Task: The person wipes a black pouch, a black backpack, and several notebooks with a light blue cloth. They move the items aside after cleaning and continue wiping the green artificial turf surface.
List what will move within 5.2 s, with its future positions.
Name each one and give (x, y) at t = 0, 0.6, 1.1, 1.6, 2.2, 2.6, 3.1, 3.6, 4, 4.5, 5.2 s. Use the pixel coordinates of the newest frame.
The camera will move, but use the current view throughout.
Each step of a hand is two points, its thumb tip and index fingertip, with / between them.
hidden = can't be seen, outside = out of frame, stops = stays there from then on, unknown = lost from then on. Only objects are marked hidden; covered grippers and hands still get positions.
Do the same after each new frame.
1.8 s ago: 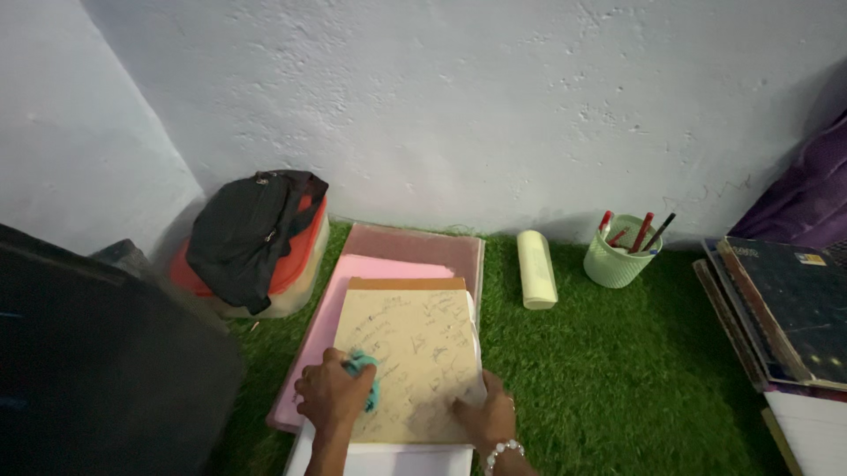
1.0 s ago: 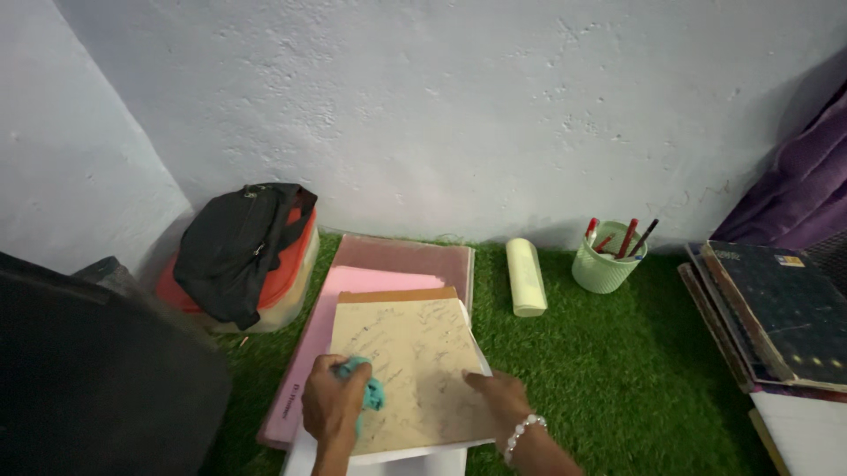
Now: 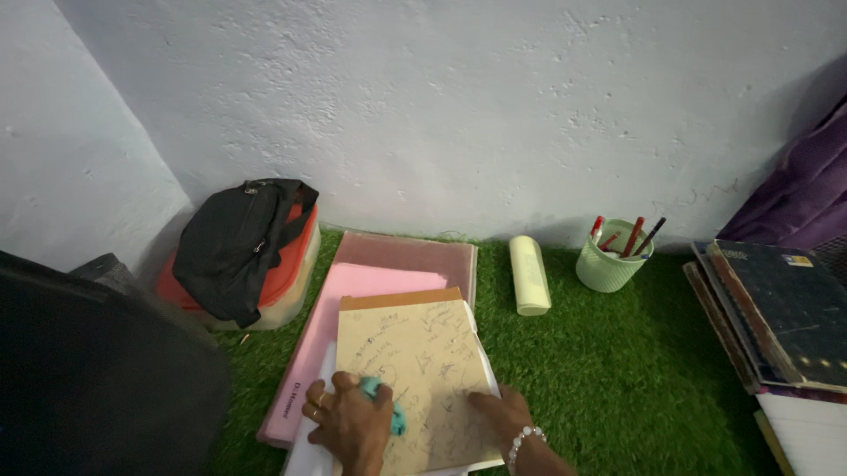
tan scribbled notebook with brown spine: (412, 377) (417, 381) (428, 355) (432, 344) (463, 327) (524, 318) (649, 334) (757, 355) (782, 366) (800, 358) (783, 329)
light blue cloth: (389, 407) (370, 406) (375, 396) (389, 387) (428, 381) (502, 375) (676, 396) (810, 406) (845, 404) outside (832, 337)
left hand: (386, 393)/(352, 386) (367, 378)/(356, 374) (369, 365)/(361, 364) (389, 352)/(355, 337) (427, 342)/(399, 314) (499, 336)/(463, 306) (672, 350)/(629, 321) (810, 365)/(749, 331) outside/(788, 334) outside/(818, 320) (832, 308)/(797, 295)
right hand: (472, 394)/(477, 395) (467, 383)/(471, 378) (490, 365)/(508, 355) (499, 347)/(517, 338) (553, 340)/(560, 320) (640, 338)/(642, 314) outside/(823, 338) outside outside outside outside

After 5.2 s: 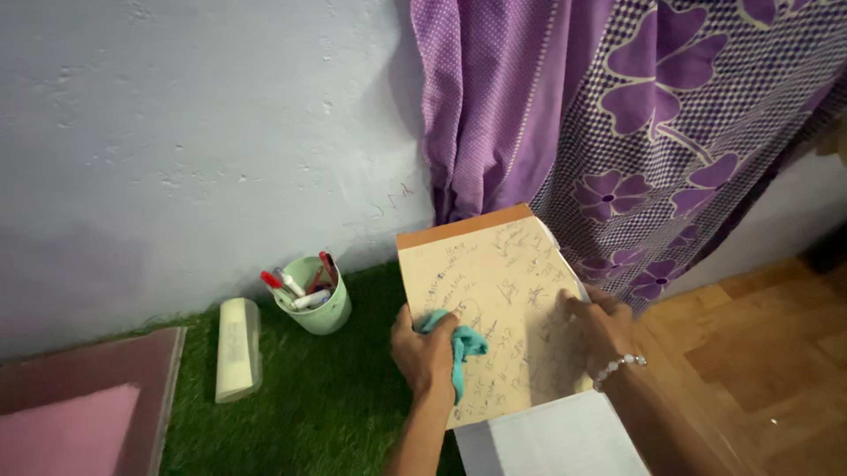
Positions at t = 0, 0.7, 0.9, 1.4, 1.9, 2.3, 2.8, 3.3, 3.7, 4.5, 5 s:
tan scribbled notebook with brown spine: (495, 311) (490, 316) (487, 315) (488, 308) (495, 297) (474, 284) stops
light blue cloth: (462, 344) (464, 338) (466, 340) (468, 332) (465, 345) (401, 338) (297, 402) outside outside outside outside
left hand: (454, 315)/(433, 306) (455, 314)/(422, 308) (452, 317)/(416, 311) (488, 345)/(447, 312) (469, 372)/(451, 334) (405, 367)/(397, 306) (302, 420)/(284, 378) outside outside outside outside
right hand: (566, 298)/(567, 286) (551, 297)/(547, 301) (550, 301)/(556, 292) (543, 308)/(557, 286) (516, 330)/(532, 286) (454, 345)/(478, 289) (346, 418)/(370, 337) outside/(149, 435) outside outside outside

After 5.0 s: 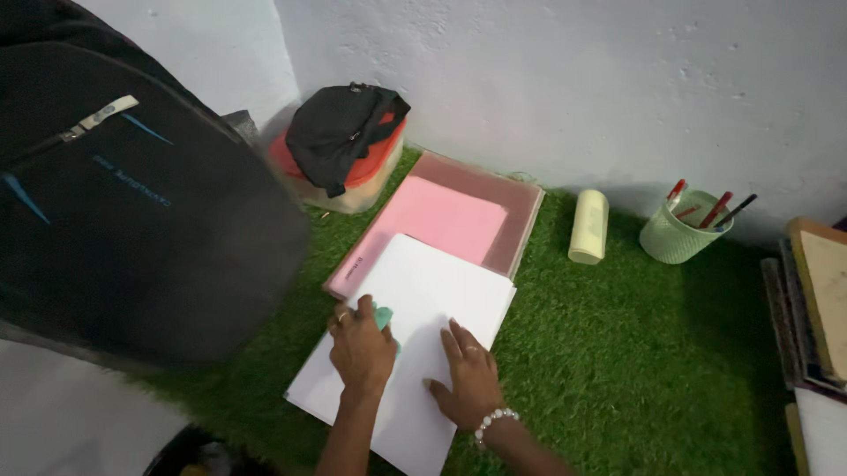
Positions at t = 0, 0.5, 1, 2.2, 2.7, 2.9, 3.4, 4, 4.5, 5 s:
light blue cloth: (381, 319) (383, 329) (382, 324) (395, 319) (433, 329) (411, 311) (440, 321) (415, 287) (417, 306) (420, 328)
stack of white paper sheets: (406, 346) (406, 338) (410, 333) (427, 322) (420, 325) stops
left hand: (387, 329)/(367, 299) (391, 330)/(361, 305) (396, 332)/(361, 302) (404, 322)/(373, 299) (438, 336)/(429, 300) (415, 317)/(404, 284) (445, 333)/(438, 296) (422, 301)/(418, 288) (432, 331)/(419, 297) (433, 370)/(430, 332)
right hand: (429, 386)/(447, 326) (425, 389)/(448, 332) (427, 388)/(476, 335) (475, 339)/(489, 306) (427, 382)/(449, 322) (421, 388)/(450, 321) (436, 388)/(452, 327) (425, 391)/(452, 317) (429, 401)/(450, 306) (433, 402)/(446, 309)

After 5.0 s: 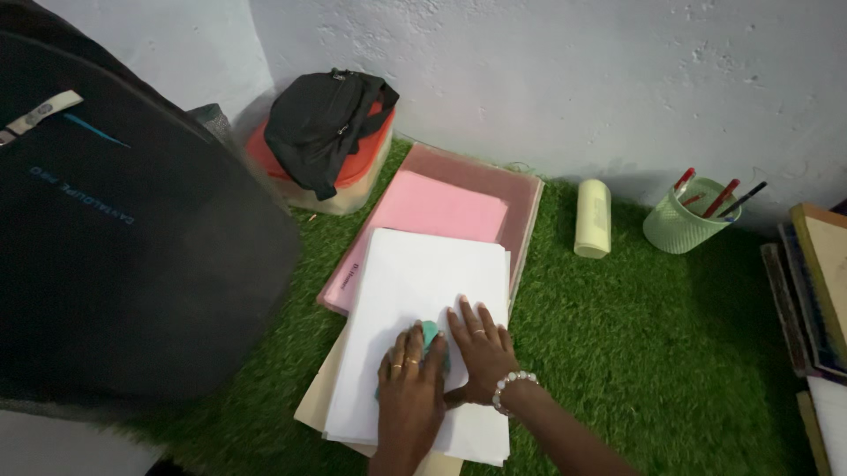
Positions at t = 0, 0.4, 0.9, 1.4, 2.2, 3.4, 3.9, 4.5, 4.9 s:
light blue cloth: (427, 335) (416, 299) (431, 298) (409, 274) (443, 245) (452, 313) (464, 361) (464, 376) (462, 375)
left hand: (444, 379)/(438, 338) (430, 329)/(419, 294) (441, 323)/(433, 293) (416, 301)/(409, 268) (455, 262)/(445, 227) (461, 325)/(446, 292) (471, 372)/(455, 336) (469, 393)/(458, 355) (463, 398)/(457, 355)
right hand: (444, 411)/(451, 310) (440, 417)/(453, 310) (441, 417)/(454, 311) (436, 416)/(454, 308) (447, 413)/(450, 315) (444, 417)/(471, 325) (474, 417)/(476, 347) (471, 418)/(474, 358) (474, 431)/(476, 362)

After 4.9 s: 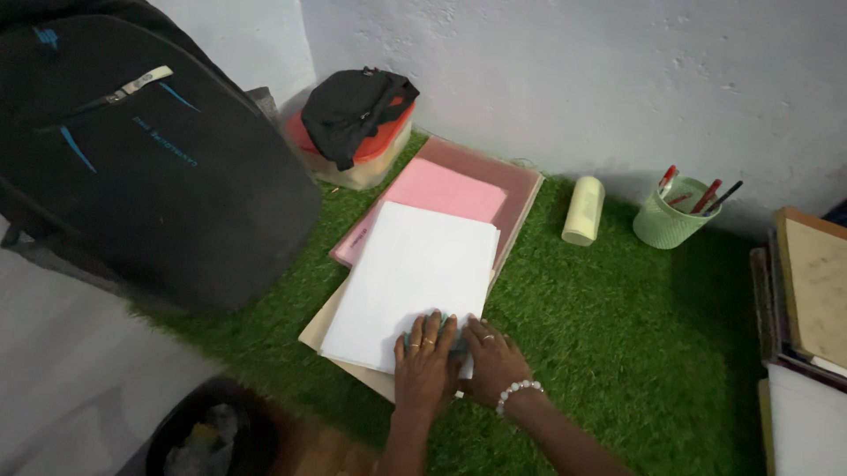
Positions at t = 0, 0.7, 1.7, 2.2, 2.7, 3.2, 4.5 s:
light blue cloth: (453, 337) (415, 308) (401, 285) (432, 289) (404, 254) (466, 256) (398, 216)
left hand: (452, 357)/(450, 319) (424, 318)/(402, 285) (408, 291)/(386, 262) (436, 311)/(443, 283) (415, 266)/(404, 246) (467, 266)/(464, 237) (408, 247)/(403, 222)
right hand: (458, 386)/(466, 326) (455, 383)/(459, 306) (458, 393)/(455, 300) (462, 391)/(455, 300) (449, 342)/(439, 281) (448, 334)/(441, 307) (453, 333)/(440, 295)

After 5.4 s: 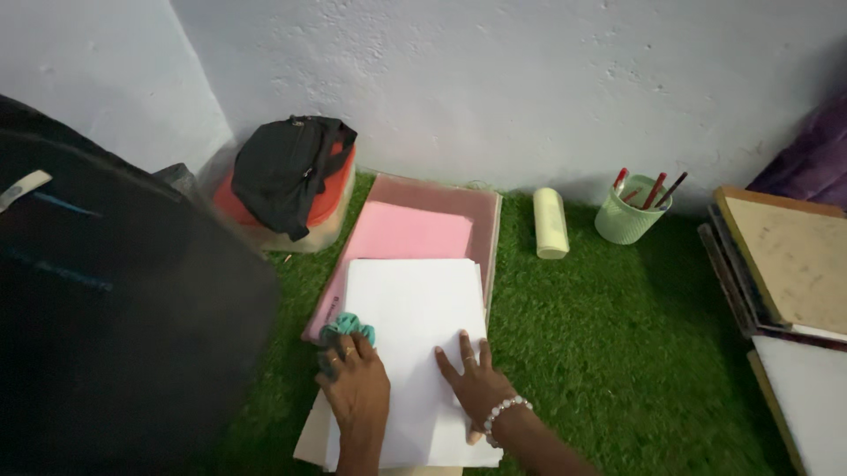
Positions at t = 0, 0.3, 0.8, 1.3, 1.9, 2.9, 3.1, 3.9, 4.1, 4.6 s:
light blue cloth: (349, 329) (347, 355) (416, 373) (457, 395) (374, 364) (368, 354) (369, 352) (363, 348) (359, 346) (354, 344)
left hand: (369, 353)/(351, 339) (378, 371)/(360, 365) (442, 403)/(430, 388) (494, 425)/(485, 395) (395, 380)/(372, 358) (396, 372)/(355, 348) (396, 371)/(351, 343) (393, 365)/(335, 351) (385, 362)/(336, 351) (366, 357)/(332, 331)
right hand: (475, 447)/(438, 349) (473, 439)/(440, 352) (466, 437)/(444, 359) (471, 375)/(456, 355) (442, 420)/(444, 357) (442, 427)/(460, 340) (442, 427)/(459, 340) (442, 429)/(460, 339) (442, 429)/(459, 340) (439, 427)/(471, 336)

